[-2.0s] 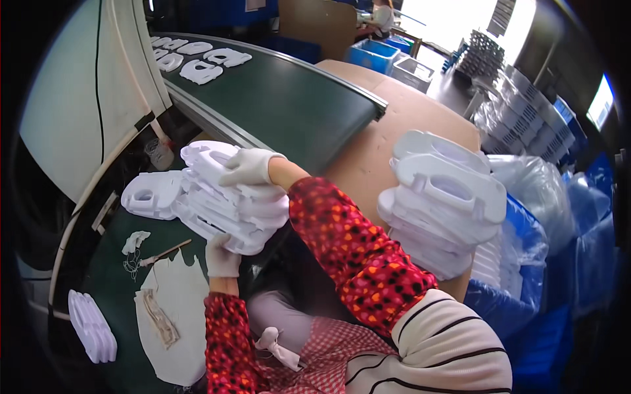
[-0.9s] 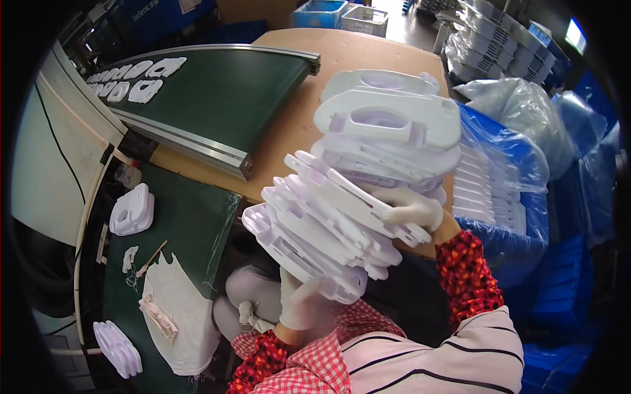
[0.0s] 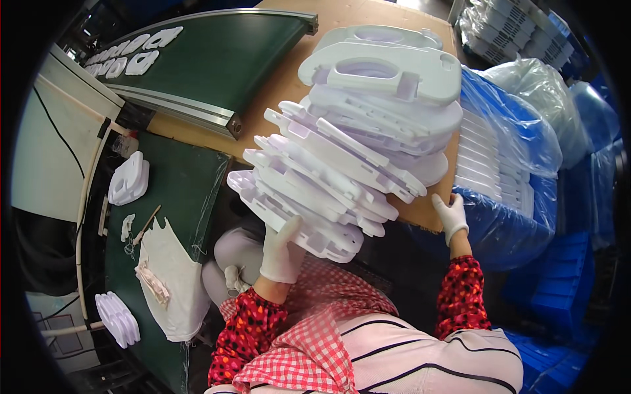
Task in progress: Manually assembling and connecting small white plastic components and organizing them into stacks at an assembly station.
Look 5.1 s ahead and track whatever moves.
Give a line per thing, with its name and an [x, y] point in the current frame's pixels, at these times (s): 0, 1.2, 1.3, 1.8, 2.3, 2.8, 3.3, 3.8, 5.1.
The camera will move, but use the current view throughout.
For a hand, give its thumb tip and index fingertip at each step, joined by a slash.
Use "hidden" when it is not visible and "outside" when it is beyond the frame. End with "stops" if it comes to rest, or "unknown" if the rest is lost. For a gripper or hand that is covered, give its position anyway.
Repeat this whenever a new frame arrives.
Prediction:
stack of white plastic handle parts: [320, 182] [356, 128] [354, 130] stops
knotted white cloth bundle: [235, 280] [235, 280] [235, 280] [235, 280] [235, 280] [245, 287] [240, 295] [250, 298] [183, 274]
left hand: [296, 218]/[291, 195] [348, 153]/[333, 136] [343, 160]/[336, 143] [338, 171]/[350, 155] [283, 218]/[285, 216] [246, 297]/[237, 293] [248, 307]/[248, 307] [241, 297]/[250, 303] [165, 345]/[157, 336]
right hand: [430, 196]/[444, 192] [425, 205]/[433, 193] [424, 206]/[432, 193] [431, 200]/[438, 190] [431, 200]/[436, 191] [255, 270]/[242, 258] [257, 282]/[255, 279] [250, 274]/[251, 278] [205, 282]/[205, 280]

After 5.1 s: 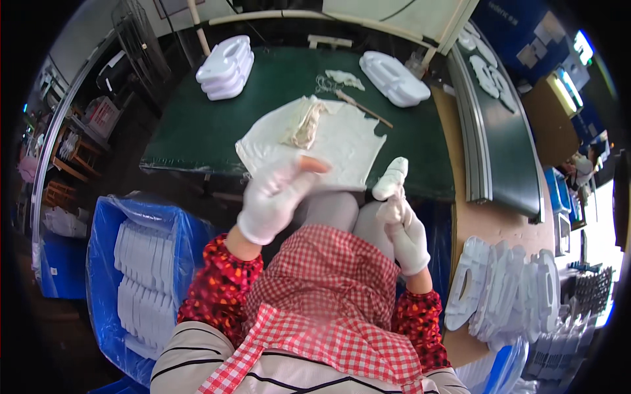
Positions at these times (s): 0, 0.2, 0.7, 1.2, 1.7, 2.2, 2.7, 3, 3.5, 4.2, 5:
knotted white cloth bundle: [393, 192] [393, 212] [374, 189] [383, 177] [406, 171] [401, 166] [423, 173] [414, 172] [386, 175] [363, 294] [372, 214]
left hand: [310, 177]/[322, 166] [366, 189]/[381, 170] [363, 173]/[365, 165] [396, 190]/[398, 180] [399, 210]/[384, 184] [384, 207]/[389, 203] [372, 202]/[365, 203] [406, 194]/[405, 187] [386, 188]/[391, 189] [349, 300]/[344, 297] [366, 213]/[359, 209]
right hand: [388, 217]/[383, 213] [390, 234]/[374, 237] [379, 231]/[365, 237] [372, 224]/[361, 232] [389, 210]/[397, 193] [394, 200]/[402, 196] [414, 206]/[428, 197] [406, 212]/[411, 207] [394, 219]/[401, 211] [353, 305]/[352, 299] [368, 245]/[380, 218]

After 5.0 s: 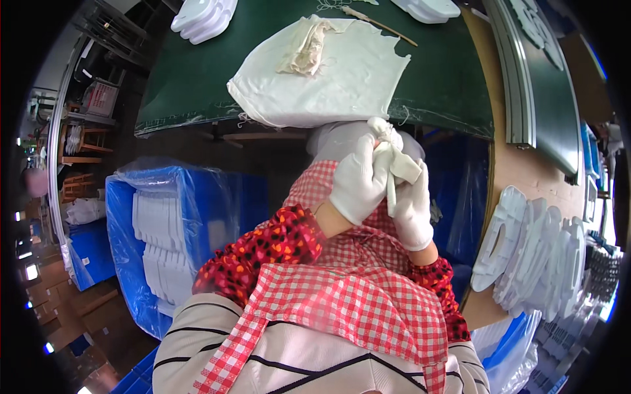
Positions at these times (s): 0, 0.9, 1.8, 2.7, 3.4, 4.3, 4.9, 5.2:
knotted white cloth bundle: [393, 153] [369, 156] [378, 154] [371, 186] [377, 192] [367, 207] [377, 196] [368, 187]
left hand: [387, 152]/[378, 145] [365, 182]/[357, 176] [370, 171]/[381, 171] [369, 203]/[378, 199] [375, 214]/[374, 214] [372, 224]/[381, 226] [372, 212]/[381, 202] [369, 212]/[377, 200]
right hand: [390, 193]/[405, 155] [356, 204]/[372, 192] [383, 198]/[390, 189] [395, 213]/[400, 208] [380, 212]/[383, 211] [352, 266]/[352, 262] [391, 205]/[386, 201] [364, 223]/[367, 222]

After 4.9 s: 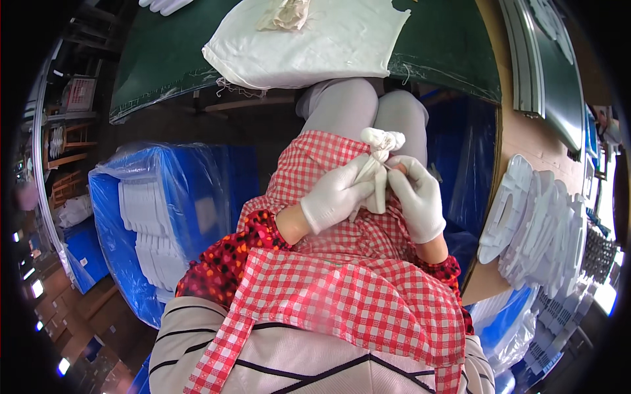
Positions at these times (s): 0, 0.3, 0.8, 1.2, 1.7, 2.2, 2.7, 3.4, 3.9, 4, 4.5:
knotted white cloth bundle: [379, 163] [367, 153] [360, 146] [369, 141] [423, 105] [467, 69] [433, 66] [415, 97] [404, 99] [404, 99] [396, 98]
left hand: [374, 181]/[382, 170] [369, 181]/[378, 167] [364, 157]/[380, 154] [381, 162]/[390, 144] [430, 128]/[441, 108] [462, 115]/[460, 111] [445, 154]/[446, 150] [430, 162]/[430, 154] [405, 168]/[419, 154] [401, 166]/[417, 148] [410, 111]/[413, 118]
right hand: [394, 173]/[388, 168] [365, 194]/[369, 193] [388, 203]/[392, 190] [394, 175]/[398, 162] [461, 133]/[446, 123] [509, 114]/[494, 102] [504, 114]/[479, 109] [442, 113]/[438, 122] [426, 122]/[434, 120] [426, 123]/[435, 122] [421, 129]/[436, 120]

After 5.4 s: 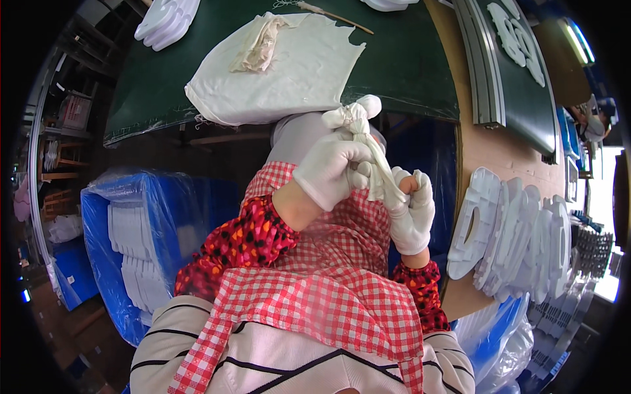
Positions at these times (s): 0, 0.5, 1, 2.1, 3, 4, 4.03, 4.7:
knotted white cloth bundle: [365, 140] [374, 138] [359, 122] [356, 104] [367, 119] [340, 134] [339, 135] [342, 214]
left hand: [369, 152]/[379, 147] [377, 150]/[384, 145] [371, 149]/[376, 143] [362, 122]/[371, 109] [358, 137]/[353, 141] [334, 188]/[327, 185] [334, 188]/[326, 187] [323, 211]/[345, 202]
right hand: [384, 195]/[397, 188] [392, 206]/[401, 205] [389, 170]/[399, 181] [388, 195]/[396, 149] [367, 151]/[361, 155] [338, 161]/[344, 164] [336, 162]/[343, 165] [331, 209]/[329, 203]

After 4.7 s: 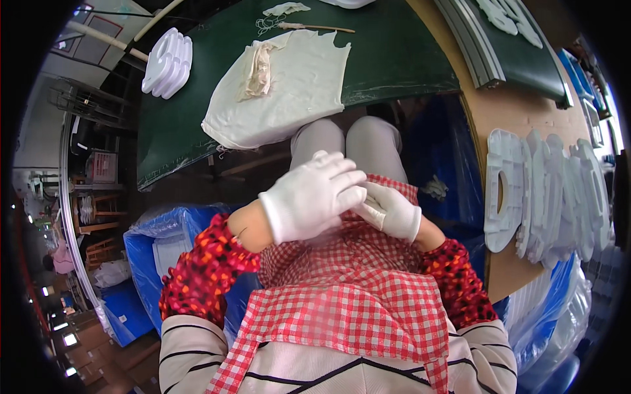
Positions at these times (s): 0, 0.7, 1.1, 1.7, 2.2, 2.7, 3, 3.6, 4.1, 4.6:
knotted white cloth bundle: [363, 206] [362, 181] [366, 189] [380, 210] [378, 215] [375, 196] [377, 199] [380, 209] [378, 215] [373, 191]
left hand: [343, 207]/[360, 193] [349, 185]/[351, 178] [353, 193]/[353, 185] [363, 210]/[361, 203] [374, 229]/[371, 215] [383, 212]/[381, 199] [377, 211]/[384, 194] [366, 218]/[369, 202] [372, 219]/[361, 216] [374, 189]/[371, 197]
right hand: [352, 203]/[351, 199] [371, 201]/[391, 175] [368, 203]/[387, 200] [410, 191]/[411, 200] [404, 213]/[393, 206] [399, 196]/[399, 188] [410, 202]/[409, 206] [404, 202]/[399, 214] [412, 205]/[407, 194] [395, 216]/[404, 204]

